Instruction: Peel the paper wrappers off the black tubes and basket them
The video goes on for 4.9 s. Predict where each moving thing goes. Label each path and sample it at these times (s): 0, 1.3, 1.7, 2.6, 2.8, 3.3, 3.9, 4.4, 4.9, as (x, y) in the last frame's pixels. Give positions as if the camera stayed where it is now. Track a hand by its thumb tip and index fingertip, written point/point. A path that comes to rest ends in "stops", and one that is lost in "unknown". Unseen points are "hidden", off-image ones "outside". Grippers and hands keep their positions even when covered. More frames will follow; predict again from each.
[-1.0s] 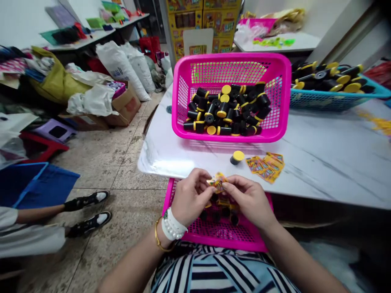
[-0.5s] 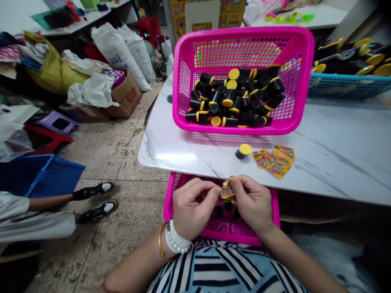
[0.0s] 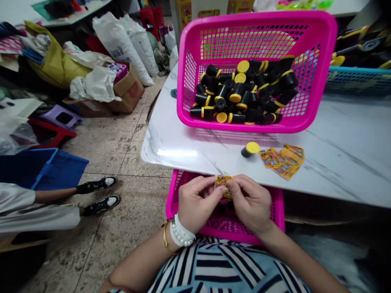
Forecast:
yellow printed wrapper: (224, 186) (216, 188) (216, 185) (217, 188) (216, 188) (211, 185) (213, 185) (221, 178) (223, 177)
black tube with yellow cap: (250, 150) (250, 150) (250, 150) (250, 150) (250, 150) (250, 150) (249, 150) (240, 180) (239, 180)
left hand: (222, 187)/(223, 182) (206, 183)/(208, 183) (213, 186)/(213, 185) (208, 187)/(208, 187) (209, 187)/(209, 185) (210, 186)/(210, 186) (212, 182)/(209, 185) (220, 173)/(217, 179) (219, 172)/(218, 179)
right hand: (229, 183)/(226, 190) (223, 184)/(227, 200) (221, 185)/(225, 199) (223, 186)/(228, 201) (222, 186)/(222, 199) (215, 189)/(215, 192) (249, 154)/(248, 142) (243, 180)/(241, 171) (237, 187)/(243, 176)

